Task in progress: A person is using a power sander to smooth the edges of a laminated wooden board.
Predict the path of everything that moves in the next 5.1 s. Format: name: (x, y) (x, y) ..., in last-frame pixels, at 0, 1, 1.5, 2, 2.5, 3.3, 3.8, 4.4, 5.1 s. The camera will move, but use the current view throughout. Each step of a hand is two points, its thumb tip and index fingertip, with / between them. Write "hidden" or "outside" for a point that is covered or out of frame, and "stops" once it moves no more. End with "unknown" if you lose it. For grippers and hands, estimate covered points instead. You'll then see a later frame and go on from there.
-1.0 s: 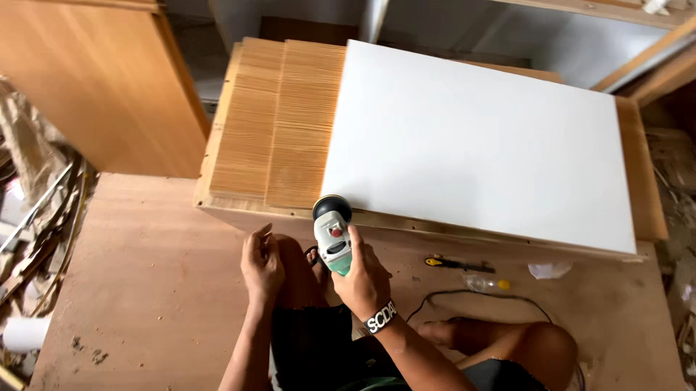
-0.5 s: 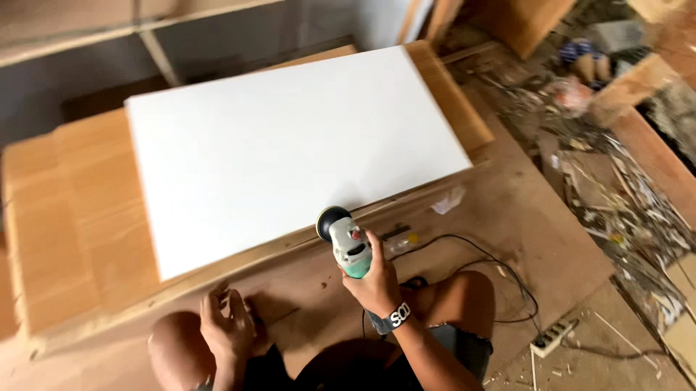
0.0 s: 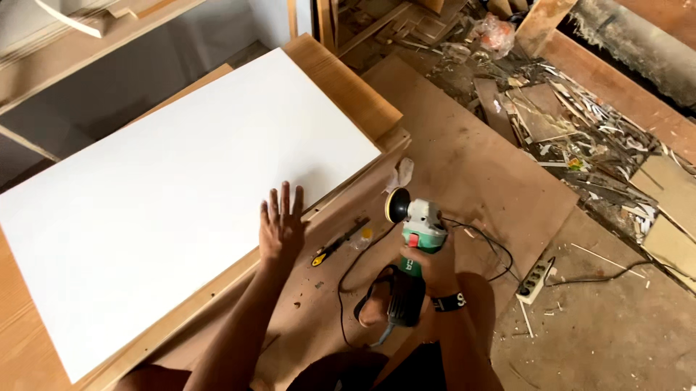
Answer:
green and grey power sander: (419, 244) (407, 257) (403, 258) (404, 258) (407, 256) (409, 256) (425, 248) (427, 248) (406, 253)
white laminated board: (183, 198) (154, 216) (159, 215) (162, 213) (166, 209) (181, 202) (190, 197) (194, 195) (178, 201)
left hand: (303, 225)/(295, 194) (249, 227)/(215, 204) (249, 222)/(213, 203) (249, 223)/(213, 204) (250, 222)/(213, 203) (255, 220)/(218, 201) (351, 222)/(336, 192) (362, 213)/(360, 197) (285, 261)/(282, 220)
right hand: (393, 248)/(429, 221) (386, 263)/(417, 227) (382, 264)/(414, 227) (384, 264)/(418, 228) (386, 263)/(417, 227) (394, 264)/(415, 228) (405, 251)/(434, 220) (408, 251)/(438, 221) (388, 262)/(414, 223)

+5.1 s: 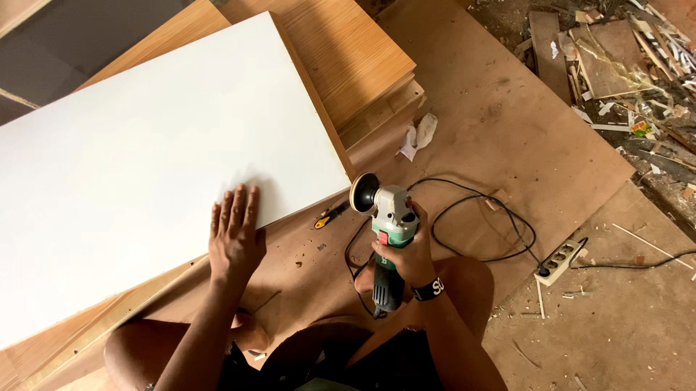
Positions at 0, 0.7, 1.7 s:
green and grey power sander: (393, 235) (425, 228) (381, 82)
white laminated board: (135, 165) (123, 181) (109, 194)
left hand: (262, 232)/(255, 189) (236, 249)/(211, 215) (317, 281)/(316, 250)
right hand: (369, 244)/(408, 201) (415, 221)/(427, 205) (362, 121)/(372, 120)

